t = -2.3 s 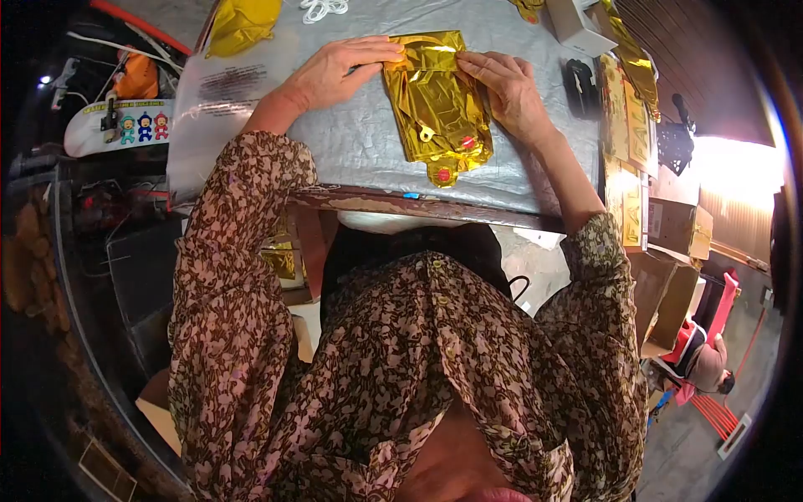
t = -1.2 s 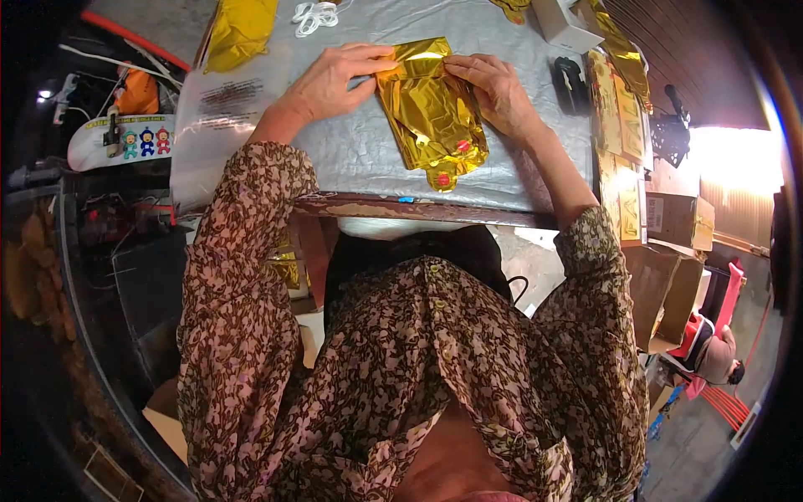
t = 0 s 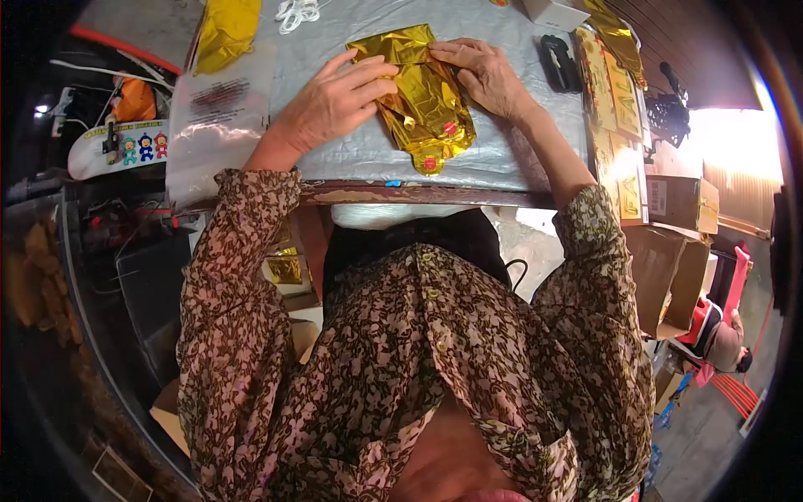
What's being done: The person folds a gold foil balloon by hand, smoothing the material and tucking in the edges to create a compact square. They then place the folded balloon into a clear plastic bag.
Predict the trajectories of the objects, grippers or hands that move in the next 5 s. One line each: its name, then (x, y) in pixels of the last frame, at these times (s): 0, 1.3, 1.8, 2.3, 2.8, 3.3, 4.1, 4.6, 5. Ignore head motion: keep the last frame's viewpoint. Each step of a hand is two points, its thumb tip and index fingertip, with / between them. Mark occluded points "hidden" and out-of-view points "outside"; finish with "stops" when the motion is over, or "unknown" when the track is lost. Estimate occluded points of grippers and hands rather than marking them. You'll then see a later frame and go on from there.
gold foil balloon: (418, 98) (409, 93) (410, 89) (407, 101) stops
left hand: (373, 104)/(396, 81) (365, 109)/(381, 96) (375, 109)/(373, 97) (356, 121)/(345, 93) (364, 118)/(374, 107) (374, 116)/(372, 111) (359, 97)/(361, 89) (358, 101)/(382, 95) (354, 101)/(386, 99)
right hand: (462, 70)/(433, 51) (465, 106)/(443, 86) (461, 110)/(442, 95) stops

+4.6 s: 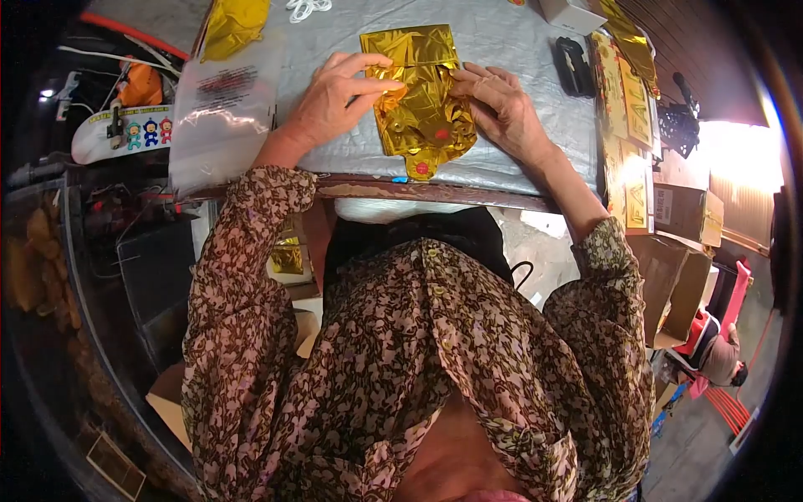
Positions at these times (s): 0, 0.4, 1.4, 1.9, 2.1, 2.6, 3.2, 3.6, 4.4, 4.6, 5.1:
gold foil balloon: (418, 97) (419, 96) (421, 92) (419, 86) (421, 88) (422, 91) (419, 70) stops
left hand: (374, 91)/(399, 87) (369, 91)/(403, 91) (377, 112)/(385, 96) (376, 109)/(379, 106) (377, 110)/(380, 107) (377, 112)/(378, 105) (384, 106)/(370, 105) (382, 93)/(370, 100) (391, 95)/(376, 97) stops
right hand: (475, 104)/(458, 92) (475, 105)/(458, 93) (476, 101)/(462, 91) (474, 106)/(462, 83) (474, 102)/(469, 80) (481, 104)/(468, 93) (468, 96)/(467, 88) (460, 89)/(464, 88) stops

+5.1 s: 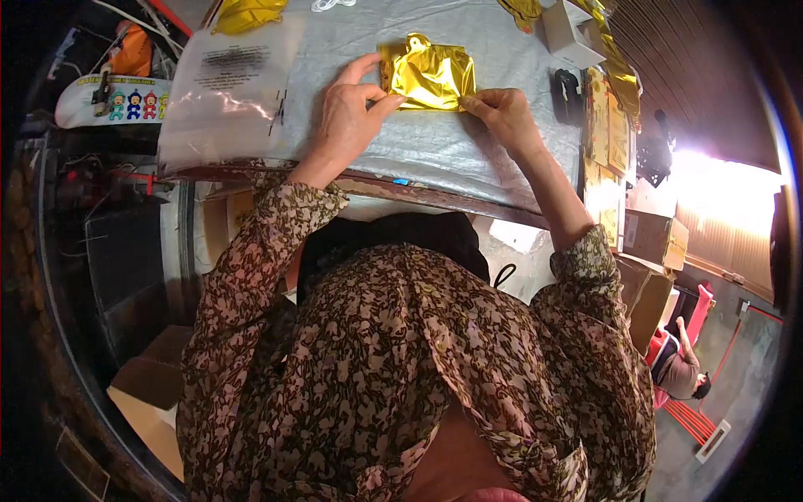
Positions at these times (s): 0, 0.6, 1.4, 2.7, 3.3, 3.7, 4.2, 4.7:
gold foil balloon: (427, 75) (424, 78) (428, 78) (416, 83) (420, 84) (425, 80) (447, 88) (450, 86)
left hand: (399, 102)/(386, 102) (399, 103)/(383, 107) (399, 98)/(383, 108) (396, 93)/(367, 78) (392, 125)/(386, 90) (395, 101)/(399, 89) (414, 56)/(421, 46) (440, 65)/(439, 54)
right hand: (464, 102)/(466, 105) (463, 100)/(470, 99) (450, 114)/(472, 78) (423, 142)/(440, 84) (426, 140)/(440, 86) (442, 120)/(449, 87) (494, 80)/(472, 82) (488, 76)/(472, 72)

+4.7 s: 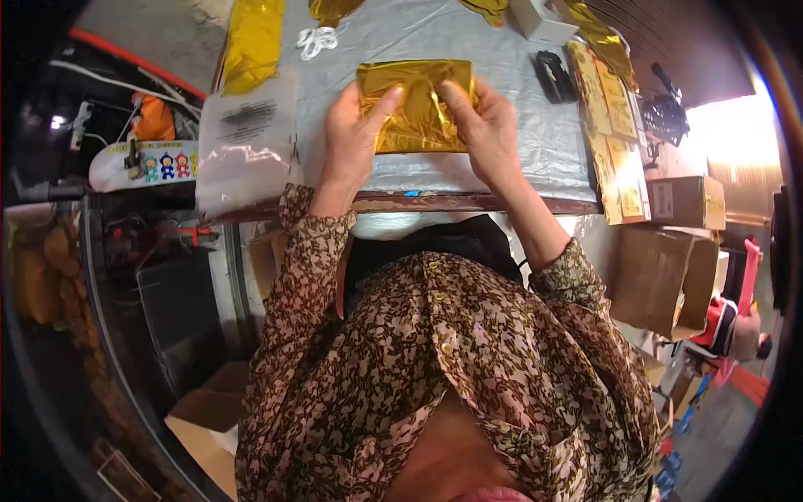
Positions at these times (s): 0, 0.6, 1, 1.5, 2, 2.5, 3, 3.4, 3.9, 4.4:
gold foil balloon: (417, 107) (425, 98) (419, 102) (414, 94) (412, 98) (417, 84) (425, 68) (362, 61) (371, 81) (401, 75)
left hand: (400, 92)/(400, 80) (402, 120)/(402, 94) (374, 80)/(389, 78) (363, 68)/(378, 69) (369, 61)/(377, 67) (368, 69)/(383, 68) (398, 97)/(403, 75) (353, 88)/(357, 72) (323, 111)/(313, 79) (365, 84)/(345, 57)
right hand: (446, 88)/(435, 87) (466, 94)/(451, 92) (463, 91)/(448, 93) (447, 108)/(438, 99) (448, 106)/(437, 100) (454, 93)/(443, 87) (464, 84)/(452, 77) (419, 79)/(415, 78) (402, 60)/(391, 63) (457, 53)/(446, 52)

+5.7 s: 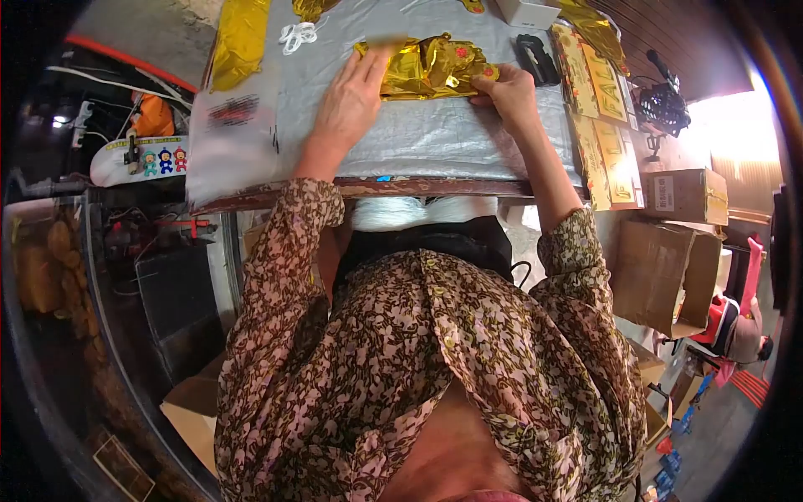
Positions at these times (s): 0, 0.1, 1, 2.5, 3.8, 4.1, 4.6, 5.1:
gold foil balloon: (424, 69) (422, 68) (398, 66) (409, 72) (404, 64) (397, 80) (404, 97) (420, 93)
left hand: (376, 84)/(384, 48) (372, 84)/(373, 50) (288, 124)/(280, 108) (353, 79)/(321, 49) (337, 108)/(343, 103) (393, 146)/(395, 142) (354, 59)/(348, 45) (364, 122)/(350, 93)
right hand: (472, 77)/(476, 71) (473, 77)/(476, 71) (515, 92)/(524, 85) (464, 103)/(471, 97) (473, 117)/(464, 117) (472, 96)/(462, 104) (494, 86)/(487, 95) (475, 63)/(477, 58)

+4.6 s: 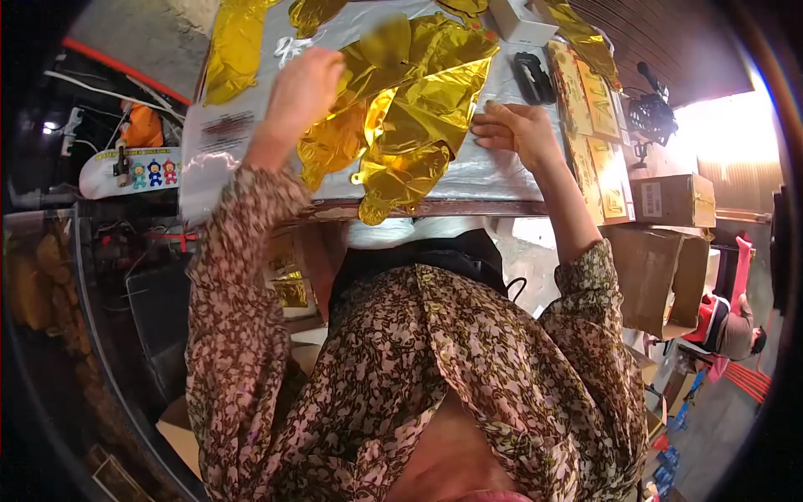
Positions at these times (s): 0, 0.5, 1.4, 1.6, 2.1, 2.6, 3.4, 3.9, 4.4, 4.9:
gold foil balloon: (399, 113) (414, 109) (435, 138) (429, 137) (390, 122) (401, 131) (373, 109) (386, 100) (388, 101) (394, 109)
left hand: (350, 73)/(343, 58) (358, 138)/(345, 108) (378, 75)/(363, 47) (388, 46)/(377, 16) (383, 47)/(373, 16) (350, 153)/(317, 124) (333, 128)/(320, 96) (322, 123)/(309, 96) (347, 126)/(334, 94) (348, 114)/(328, 96)
right hand: (489, 101)/(482, 110) (470, 78)/(471, 73) (512, 94)/(511, 72) (503, 106)/(506, 77) (465, 88)/(468, 55) (450, 137)/(477, 87) (399, 122)/(398, 90) (537, 101)/(545, 83) (398, 76)/(417, 56) (439, 67)/(436, 77)

